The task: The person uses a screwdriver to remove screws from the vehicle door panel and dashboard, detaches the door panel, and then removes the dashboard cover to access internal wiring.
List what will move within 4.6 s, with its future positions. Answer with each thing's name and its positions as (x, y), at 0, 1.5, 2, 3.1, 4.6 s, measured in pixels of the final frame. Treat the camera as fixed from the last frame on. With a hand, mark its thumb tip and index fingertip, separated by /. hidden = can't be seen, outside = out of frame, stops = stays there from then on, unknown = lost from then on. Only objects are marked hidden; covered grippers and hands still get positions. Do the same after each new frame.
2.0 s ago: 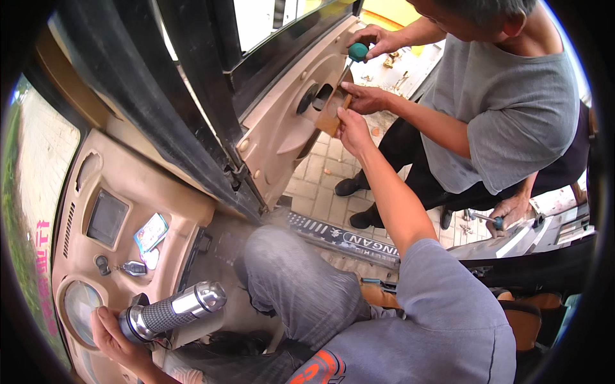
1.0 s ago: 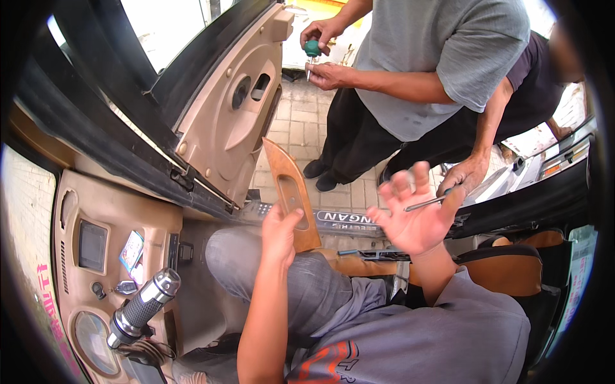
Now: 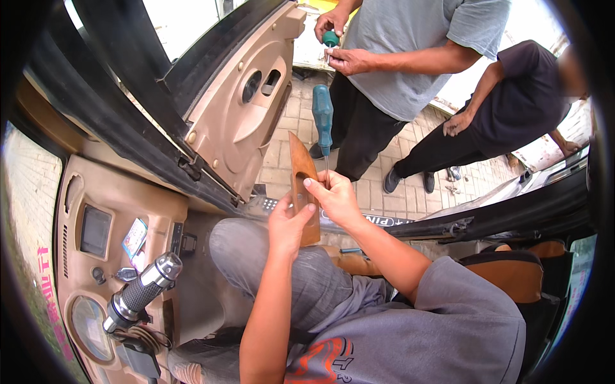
brown wood-grain door handle trim: (304, 189) (321, 199) (318, 202) (287, 197) (282, 197)
long teal-handled screwdriver: (325, 144) (324, 144) (315, 148) (330, 182) (308, 183)
left hand: (313, 206)/(302, 190) (299, 204)/(303, 207) (300, 206)/(303, 203) (268, 196)/(288, 189) (280, 193)/(289, 193)
right hand: (306, 180)/(309, 185) (321, 180)/(319, 187) (314, 184)/(315, 192) (312, 193)/(310, 187) (321, 179)/(317, 140)

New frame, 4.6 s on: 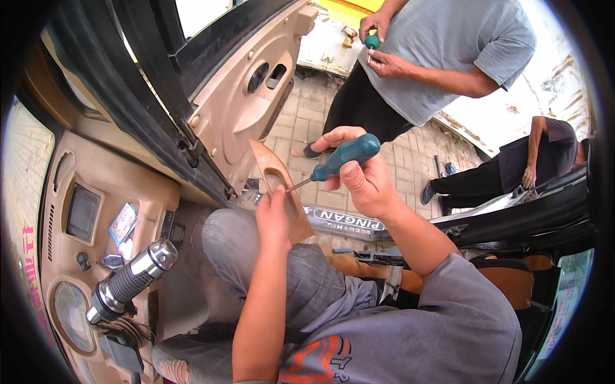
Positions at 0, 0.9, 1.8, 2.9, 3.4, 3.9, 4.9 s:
long teal-handled screwdriver: (322, 173) (332, 162) (340, 157) (332, 168) (330, 163) (333, 166) (327, 166)
left hand: (278, 186)/(287, 187) (292, 206)/(282, 181) (291, 203)/(279, 182) (289, 200)/(276, 186) stops
right hand: (331, 172)/(327, 134) (369, 157)/(363, 138) (378, 153)/(368, 138) (381, 165)/(360, 141) (365, 161)/(354, 137) (365, 169)/(351, 147) (361, 158)/(348, 138)

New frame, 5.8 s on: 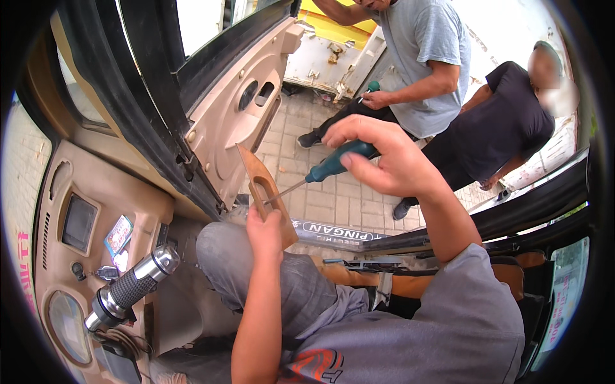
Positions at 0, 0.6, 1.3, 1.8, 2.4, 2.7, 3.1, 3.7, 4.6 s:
brown wood-grain door handle trim: (266, 195) (265, 194) (264, 193) (264, 196) (268, 190) (265, 189) (269, 191) (281, 127) (266, 97)
long teal-handled screwdriver: (317, 174) (314, 179) (315, 177) (347, 152) hidden hidden hidden (310, 155) (286, 120)
left hand: (277, 211)/(267, 197) (276, 210)/(268, 198) (275, 209)/(268, 198) (276, 206)/(263, 191) (285, 213)/(271, 191) (282, 211)/(272, 193) (284, 211)/(275, 192) (263, 156)/(249, 147) (266, 141)/(261, 112)
right hand: (348, 166)/(338, 148) (344, 170)/(331, 152) (346, 169)/(337, 154) (377, 128)/(371, 112) (278, 205)/(282, 201) (278, 205)/(281, 202) (278, 204)/(277, 200) (294, 113)/(296, 121) (274, 84)/(276, 95)

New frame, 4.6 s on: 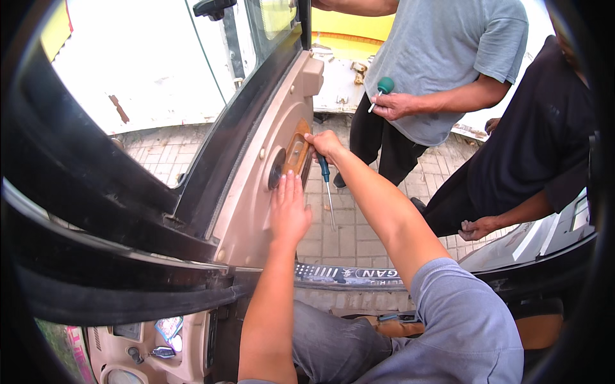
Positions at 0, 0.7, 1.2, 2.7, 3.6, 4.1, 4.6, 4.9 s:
long teal-handled screwdriver: (325, 172) (339, 174) (304, 113) (301, 120) (285, 121) stops
right hand: (303, 133)/(308, 145) (302, 140)/(314, 152) (296, 63)/(301, 82) (288, 75)/(295, 92) (278, 106)/(273, 89) (280, 112)/(272, 89) (272, 119)/(272, 100) (272, 116)/(277, 99)

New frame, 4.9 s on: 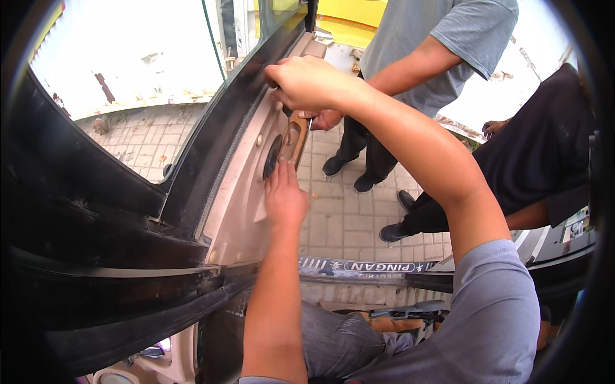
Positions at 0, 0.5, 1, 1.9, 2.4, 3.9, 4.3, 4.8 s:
long teal-handled screwdriver: (285, 108) (281, 110) (292, 108) (292, 111) (292, 109) (292, 107) (290, 107) (303, 107)
right hand: (273, 97)/(279, 80) (284, 103)/(273, 91) (287, 98)/(285, 86) (285, 99)/(275, 85) (287, 98)/(288, 89) (282, 91)/(292, 79) (290, 96)/(287, 80) (314, 97)/(300, 85)

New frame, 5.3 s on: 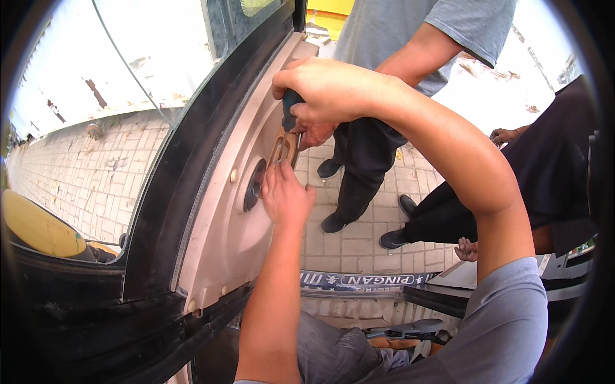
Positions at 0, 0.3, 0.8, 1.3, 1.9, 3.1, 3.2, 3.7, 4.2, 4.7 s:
left hand: (306, 184)/(283, 161) (307, 184)/(285, 160) (311, 184)/(286, 160) (310, 182)/(284, 157) (308, 181)/(282, 159) (303, 208)/(287, 185) (302, 211)/(286, 188) (297, 214)/(280, 193) (270, 194)/(267, 190) (272, 193)/(260, 182)
right hand: (297, 104)/(284, 94) (272, 105)/(269, 90) (269, 101)/(273, 86) (273, 98)/(279, 81) (284, 104)/(276, 85) (282, 108)/(279, 90) (278, 111)/(274, 91) (274, 102)/(273, 82) (273, 103)/(272, 82) (276, 106)/(280, 86)

